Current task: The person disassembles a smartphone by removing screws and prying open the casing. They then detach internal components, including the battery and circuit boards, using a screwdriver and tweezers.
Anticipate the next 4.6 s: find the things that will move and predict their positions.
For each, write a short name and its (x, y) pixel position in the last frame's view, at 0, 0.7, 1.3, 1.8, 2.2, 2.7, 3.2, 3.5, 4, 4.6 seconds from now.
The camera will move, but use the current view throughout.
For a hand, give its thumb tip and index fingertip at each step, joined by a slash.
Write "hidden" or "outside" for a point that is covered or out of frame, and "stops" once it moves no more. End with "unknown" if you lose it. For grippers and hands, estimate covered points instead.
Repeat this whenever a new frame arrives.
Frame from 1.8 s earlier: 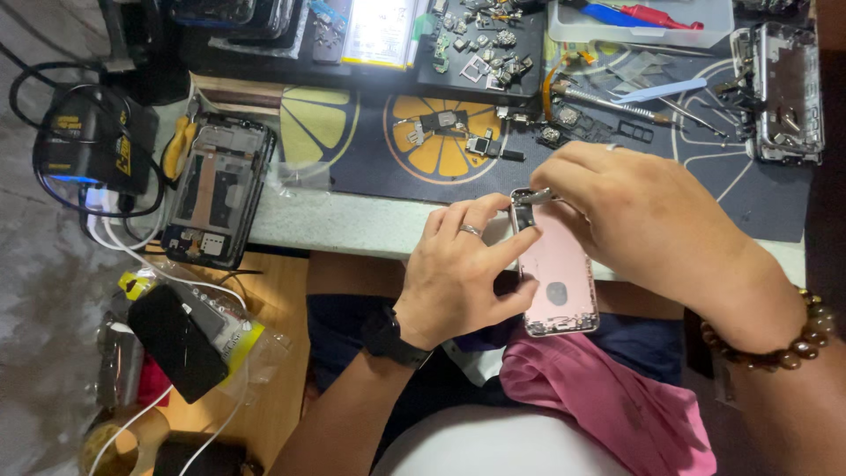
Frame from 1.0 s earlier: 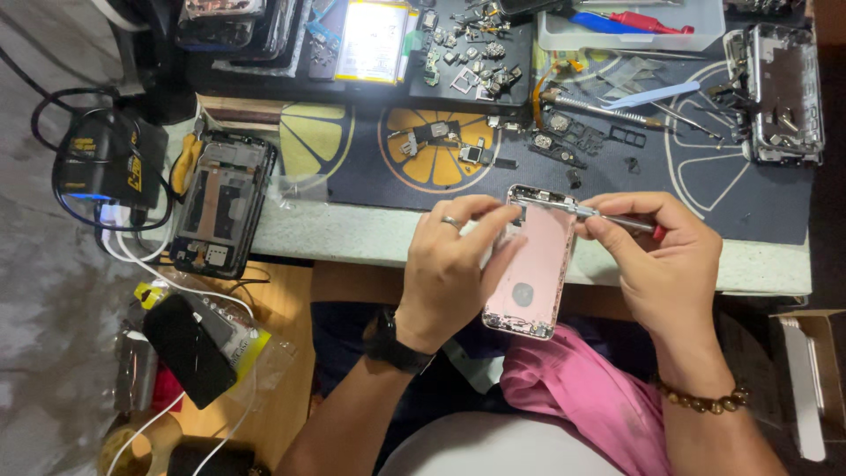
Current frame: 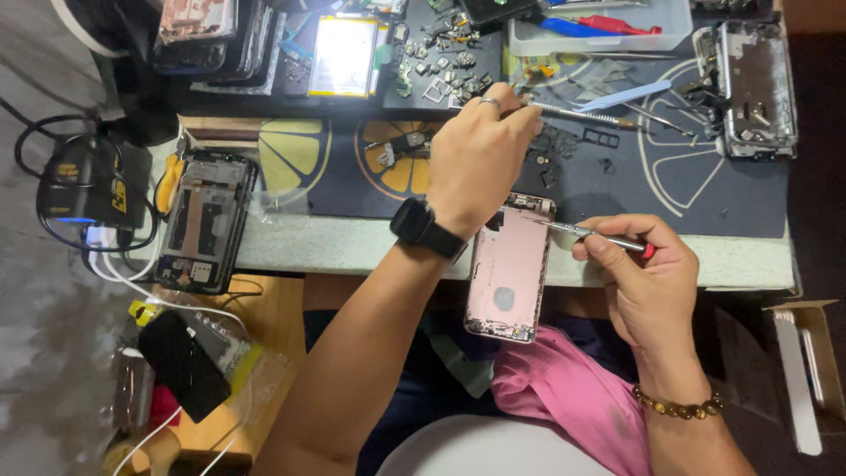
precision screwdriver with red cap: (595, 237) (558, 238) (538, 238) (535, 236) (577, 247) (562, 246) (532, 243) (568, 251) (569, 234) (553, 249)
left hand: (537, 127)/(536, 114) (497, 230)/(486, 215) (496, 227)/(483, 217) (495, 224)/(483, 215) (497, 224)/(486, 203) (497, 233)/(484, 218) (495, 228)/(489, 205) (497, 228)/(496, 206) stops
right hand: (596, 241)/(603, 228) (560, 244)/(569, 230) (549, 248)/(554, 236) (544, 250)/(551, 238) (580, 249)/(591, 243) (565, 247)/(573, 237) (543, 256)/(547, 244) (573, 257)/(581, 244) (583, 249)/(587, 236) (561, 266)/(567, 250)

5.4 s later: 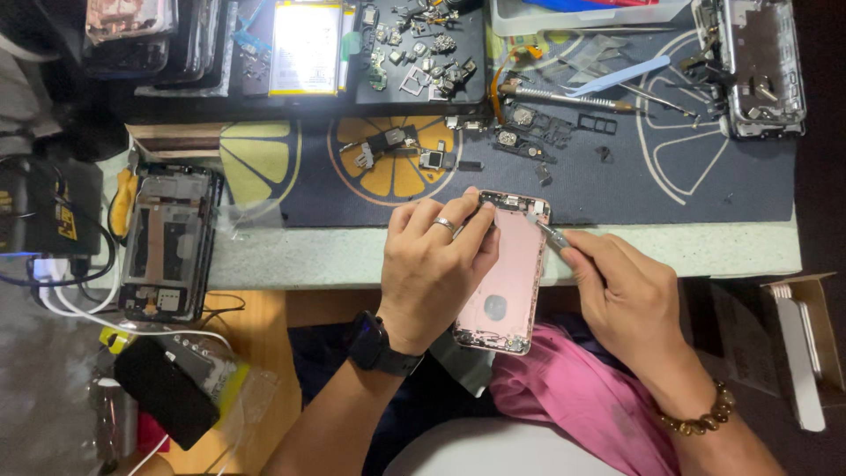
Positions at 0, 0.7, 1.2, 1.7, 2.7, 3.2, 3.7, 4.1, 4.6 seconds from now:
precision screwdriver with red cap: (558, 239) (538, 231) (534, 232) (546, 236) (557, 238) (556, 237) (560, 239) (561, 239) (567, 234)
black flex cable with gold tab: hidden hidden hidden hidden hidden hidden (499, 182) (476, 169) (466, 191)
left hand: (493, 229)/(489, 206) (492, 231)/(488, 207) (496, 216)/(485, 187) (496, 220)/(498, 194) (500, 198)/(492, 206) (500, 204)/(499, 203) (488, 185)/(486, 178) (470, 172)/(468, 160) (460, 176)/(471, 167)
right hand: (569, 252)/(569, 234) (557, 253)/(555, 236) (555, 264)/(547, 238) (557, 247)/(559, 233) (562, 244)/(564, 232) (562, 245)/(564, 233) (561, 245)/(567, 232) (563, 241)/(568, 231) (576, 243)/(576, 228)

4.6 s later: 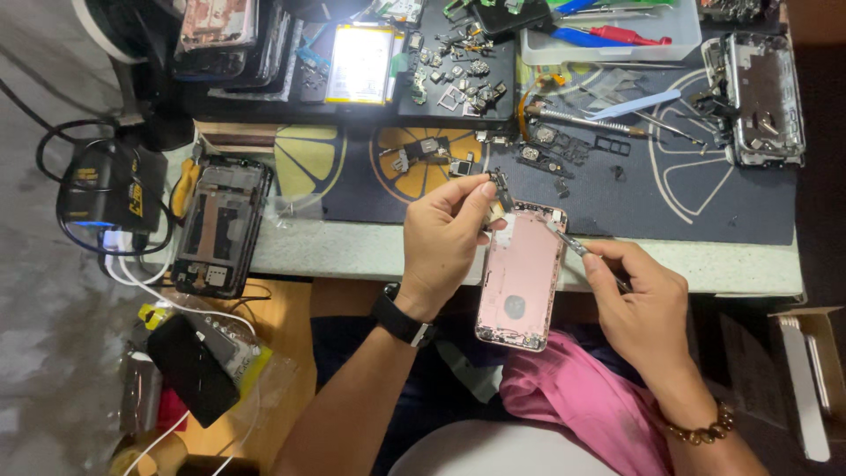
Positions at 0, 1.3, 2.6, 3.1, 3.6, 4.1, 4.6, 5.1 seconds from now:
pink phone back housing: (521, 276) (521, 276) (523, 273) (521, 276) (531, 272) (557, 271) (553, 278) (550, 279)
precision screwdriver with red cap: (582, 250) (564, 202) (803, 86) (615, 227) (584, 294) (626, 263) (623, 261) (618, 270)
black flex cable with gold tab: (500, 194) (510, 213) (749, 108) stops
left hand: (488, 188)/(497, 182) (497, 219)/(492, 179) (505, 227)/(508, 191) (509, 230)/(509, 185) (506, 231)/(507, 189) (504, 208)/(508, 195) (498, 225)/(495, 220) (493, 225)/(491, 220)
right hand: (590, 258)/(590, 244) (545, 213)/(545, 210) (774, 108)/(786, 98) (606, 236)/(602, 234) (562, 301)/(556, 314) (611, 281)/(598, 296) (606, 281)/(592, 292) (597, 288)/(582, 293)

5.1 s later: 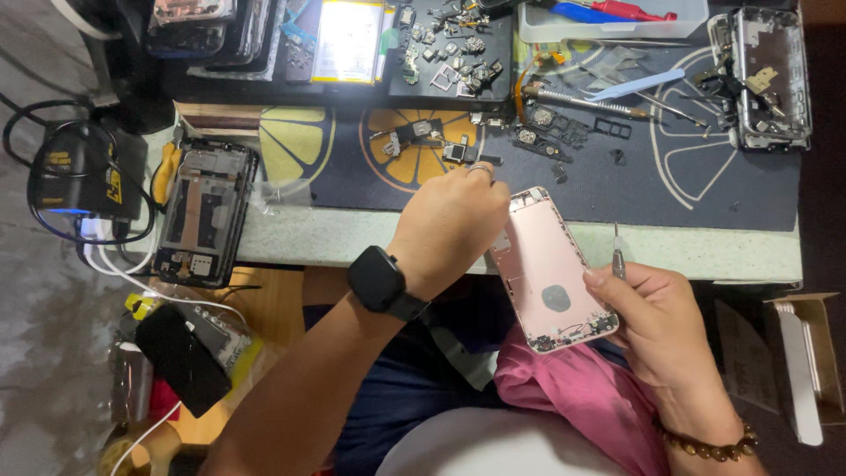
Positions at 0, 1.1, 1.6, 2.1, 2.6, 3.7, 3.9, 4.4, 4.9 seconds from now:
pink phone back housing: (547, 270) (536, 272) (541, 267) (547, 264) (543, 257) (541, 257) (543, 260) (547, 249) (553, 249)
precision screwdriver with red cap: (617, 260) (592, 273) (604, 263) (610, 256) (609, 253) (609, 259) (622, 265) (641, 261) (652, 258)
left hand: (489, 214)/(488, 209) (499, 228)/(499, 221) (496, 226)/(494, 217) (504, 236)/(498, 226) (502, 242)/(490, 236) (496, 232)/(497, 221) (495, 217)/(494, 204) (488, 210)/(484, 211) (493, 219)/(486, 212)
right hand: (596, 278)/(580, 284) (570, 288)/(556, 289) (579, 280)/(569, 283) (582, 272)/(573, 271) (580, 267)/(575, 266) (578, 270)/(568, 274) (589, 271)/(587, 265) (598, 268)/(596, 267) (605, 260)/(604, 260)

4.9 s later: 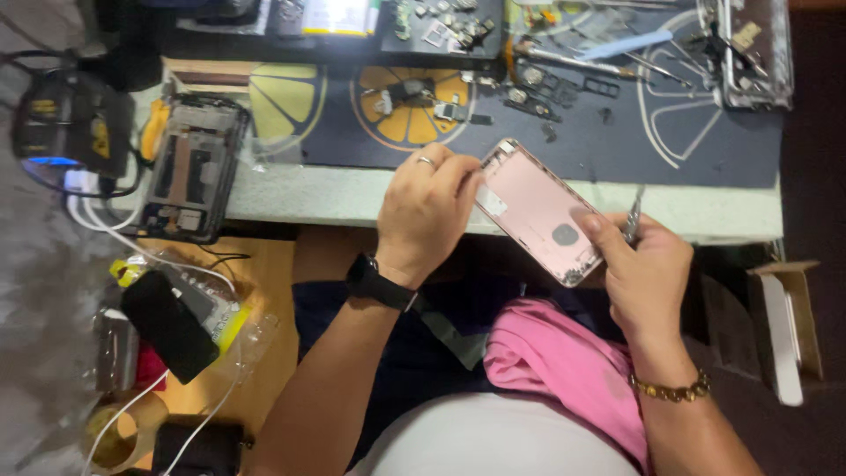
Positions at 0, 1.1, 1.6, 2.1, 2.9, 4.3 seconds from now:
pink phone back housing: (538, 213) (545, 207) (543, 199) (542, 193) (537, 197) (511, 220)
precision screwdriver with red cap: (633, 219) (670, 200) (666, 203) (653, 211) (661, 198) (534, 192)
right hand: (588, 222)/(587, 224) (640, 213)/(624, 217) (621, 217)/(621, 210) (620, 207)/(625, 198) (627, 199)/(616, 201) (537, 200)/(538, 184)

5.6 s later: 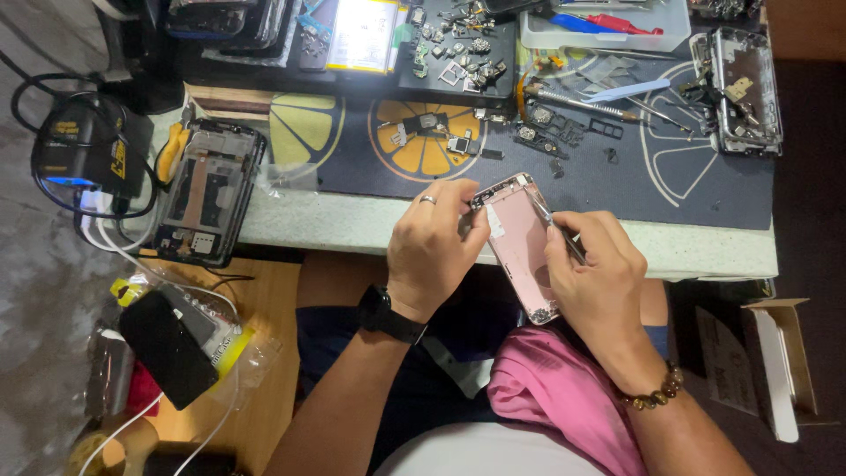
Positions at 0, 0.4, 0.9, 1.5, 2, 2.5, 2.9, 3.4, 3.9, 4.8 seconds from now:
pink phone back housing: (521, 247) (528, 250) (544, 245) (545, 253) (536, 250) (520, 272) (519, 271) (526, 266) (540, 254) (795, 79)
precision screwdriver with red cap: (558, 229) (549, 223) (617, 210) (597, 221) (555, 224) (580, 219) (590, 218) (587, 237) (587, 277) outside
left hand: (482, 209)/(472, 189) (495, 277)/(509, 238) (507, 262)/(510, 227) (514, 273)/(515, 237) (512, 277)/(515, 239) (491, 257)/(486, 255) (492, 255)/(484, 255) (491, 256)/(497, 249) (506, 271)/(500, 218) (508, 265)/(507, 226)
right hand: (554, 231)/(558, 217) (549, 229)/(553, 213) (614, 214)/(621, 202) (593, 226)/(610, 207) (555, 231)/(562, 217) (571, 225)/(579, 213) (584, 222)/(598, 213) (594, 258)/(599, 237) (570, 291)/(566, 268) (819, 106)/(825, 116)

